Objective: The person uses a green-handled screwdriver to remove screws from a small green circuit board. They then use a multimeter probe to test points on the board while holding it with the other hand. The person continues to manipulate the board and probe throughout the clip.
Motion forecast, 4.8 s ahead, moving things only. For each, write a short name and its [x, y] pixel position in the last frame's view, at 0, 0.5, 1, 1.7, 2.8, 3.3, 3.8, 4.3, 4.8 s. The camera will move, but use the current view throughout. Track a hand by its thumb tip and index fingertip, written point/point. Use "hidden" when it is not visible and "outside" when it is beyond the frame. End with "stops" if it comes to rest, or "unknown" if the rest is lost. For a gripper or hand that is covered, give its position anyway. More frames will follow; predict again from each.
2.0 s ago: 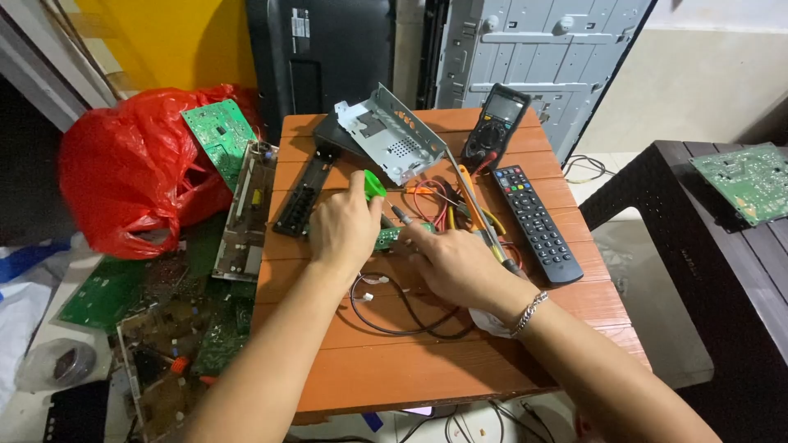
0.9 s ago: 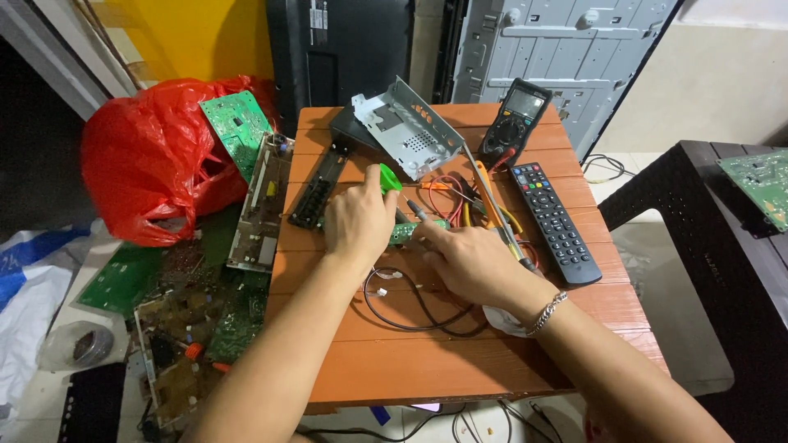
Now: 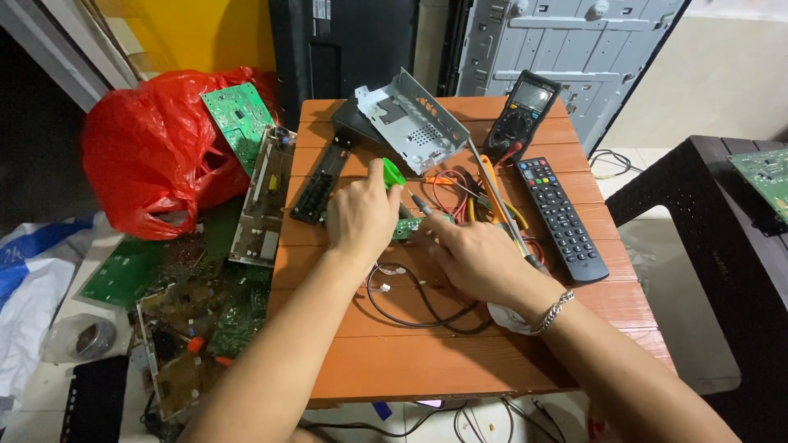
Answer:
right hand: [436, 254]/[431, 233] [435, 252]/[431, 235] [433, 255]/[430, 237] [437, 254]/[425, 233] [429, 248]/[424, 239] [428, 243]/[426, 241] [430, 242]/[420, 241] [428, 250]/[423, 250] [429, 243]/[428, 243]

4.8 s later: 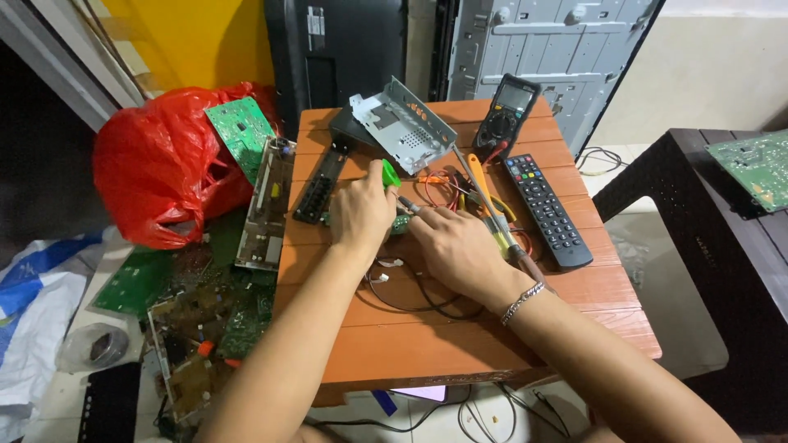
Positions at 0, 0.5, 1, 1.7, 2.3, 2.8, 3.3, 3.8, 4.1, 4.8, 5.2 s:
green solder wire spool: [389, 175] [394, 166] [392, 175] [390, 176] [392, 174] [397, 165] stops
left hand: [393, 193]/[382, 173] [395, 182]/[387, 163] [392, 192]/[385, 170] [393, 191]/[383, 170] [394, 191]/[386, 167] [396, 181]/[390, 156] stops
right hand: [423, 237]/[422, 237] [420, 245]/[414, 222] [418, 250]/[411, 237] [417, 240]/[415, 235] [416, 241]/[417, 236] [417, 224]/[419, 222] [415, 222]/[413, 219] [417, 220]/[415, 219] [417, 216]/[418, 216] stops

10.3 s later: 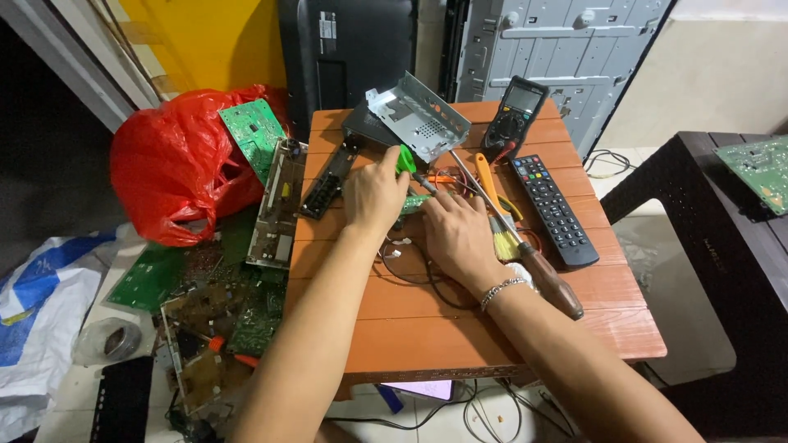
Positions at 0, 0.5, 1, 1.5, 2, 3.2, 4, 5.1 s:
right hand: [428, 217]/[428, 214] [425, 219]/[427, 215] [427, 218]/[426, 216] [426, 219]/[414, 198] [426, 212]/[426, 209] [425, 211]/[423, 209] stops

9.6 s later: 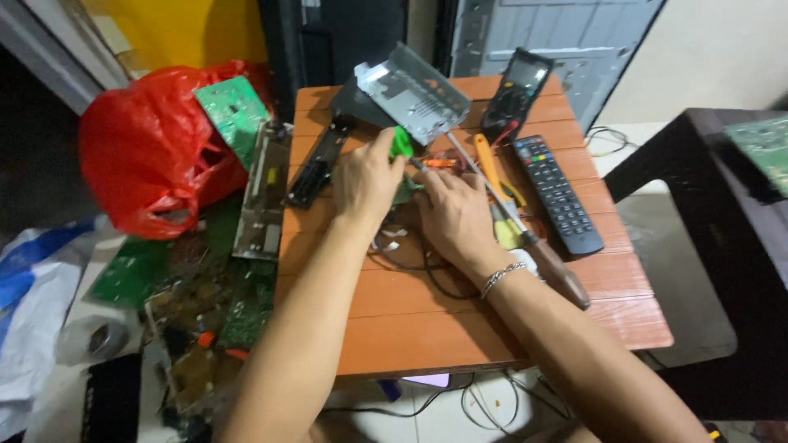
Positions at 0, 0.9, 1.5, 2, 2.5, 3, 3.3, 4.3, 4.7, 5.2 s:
green solder wire spool: [401, 144] [381, 132] [396, 130] [405, 131] [394, 130] [394, 130] [381, 127] [373, 126] [369, 127] [386, 130]
left hand: [402, 162]/[398, 140] [389, 138]/[370, 124] [407, 142]/[394, 126] [416, 141]/[394, 127] [408, 146]/[390, 122] [402, 140]/[387, 123] [391, 139]/[376, 120] [378, 141]/[366, 110] [373, 142]/[362, 113] [387, 136]/[382, 112]
right hand: [417, 196]/[417, 185] outside [466, 141]/[442, 127] [491, 153]/[471, 139] [518, 146]/[493, 139] [512, 153]/[488, 148] [512, 157]/[488, 154] [484, 163]/[482, 169] [478, 177]/[487, 198] [438, 176]/[450, 169]

